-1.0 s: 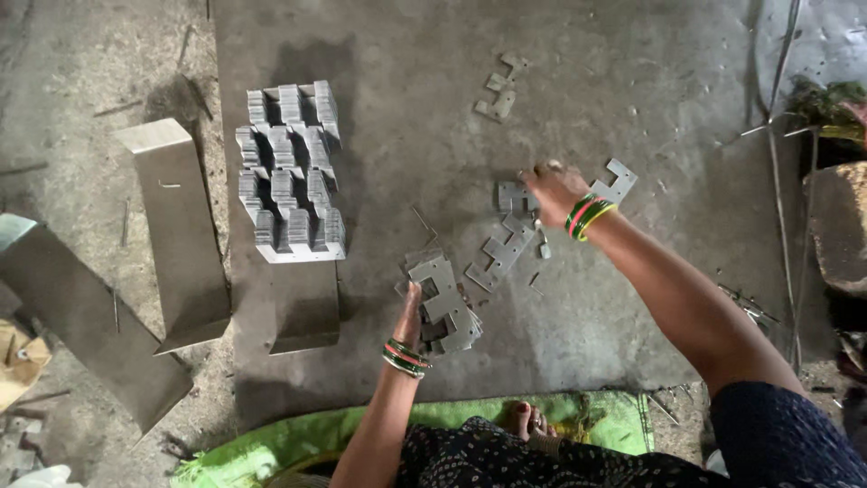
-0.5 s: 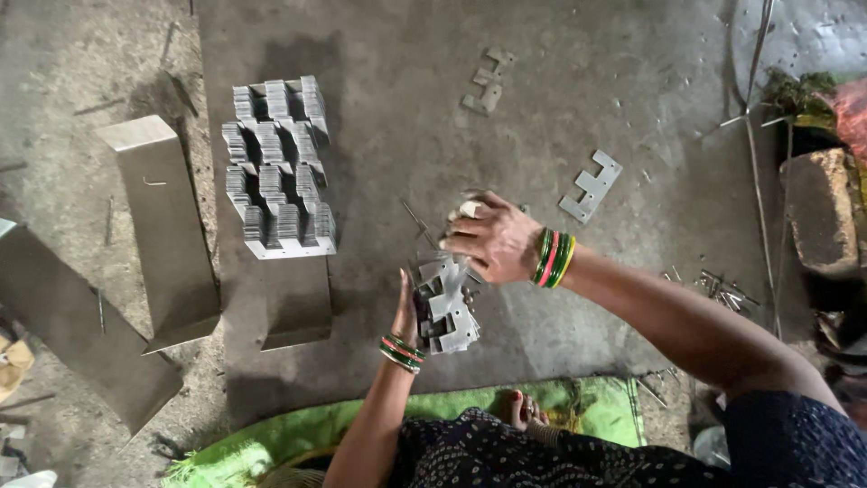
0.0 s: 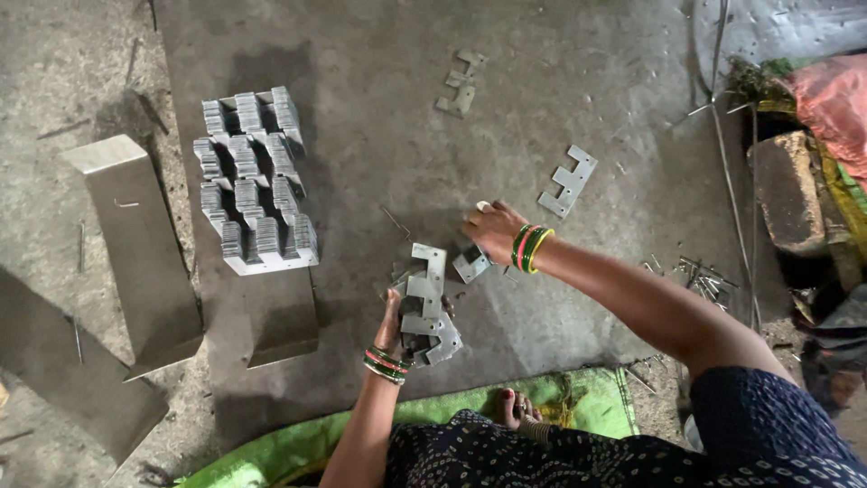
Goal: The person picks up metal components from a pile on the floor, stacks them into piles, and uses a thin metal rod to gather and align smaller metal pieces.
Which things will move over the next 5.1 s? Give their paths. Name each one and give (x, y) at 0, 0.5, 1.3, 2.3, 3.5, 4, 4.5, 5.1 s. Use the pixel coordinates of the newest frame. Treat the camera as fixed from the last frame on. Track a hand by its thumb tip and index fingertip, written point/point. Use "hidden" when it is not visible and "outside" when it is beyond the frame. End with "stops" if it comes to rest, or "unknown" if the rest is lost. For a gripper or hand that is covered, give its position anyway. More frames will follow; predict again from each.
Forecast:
bunch of E-shaped metal plates: (429, 319) (429, 316) (434, 311) (395, 319) (415, 325) (418, 320) (434, 315) (444, 317)
E-shaped metal plate: (569, 182) (571, 165) (530, 170) hidden hidden hidden hidden hidden
E-shaped metal plate: (462, 84) (462, 84) (462, 84) (497, 186) (549, 249) (511, 257) (503, 263) hidden
left hand: (390, 289)/(432, 290) (389, 288)/(434, 290) (419, 304)/(423, 290) (358, 312)/(391, 298) (386, 306)/(416, 298) (399, 306)/(419, 296) (411, 302)/(427, 295) (454, 314)/(452, 291)
right hand: (491, 247)/(470, 235) (539, 195)/(543, 168) (530, 188)/(536, 168) (527, 235)/(496, 200) (547, 261)/(568, 236) (528, 270)/(525, 258) (528, 281)/(519, 264) (497, 319)/(500, 283)

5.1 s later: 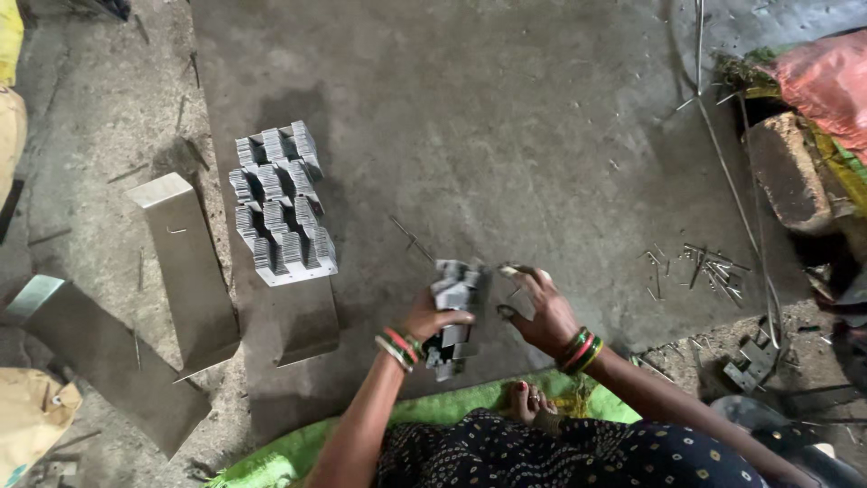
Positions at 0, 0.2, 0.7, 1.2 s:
bunch of E-shaped metal plates: (457, 314) (493, 319) (460, 321) (474, 311)
left hand: (465, 311)/(464, 290) (479, 333)/(481, 304) (455, 344)/(439, 312) (412, 287)/(427, 264)
right hand: (504, 313)/(504, 277) (507, 340)/(527, 282) (492, 337)/(484, 303) (493, 333)/(502, 285)

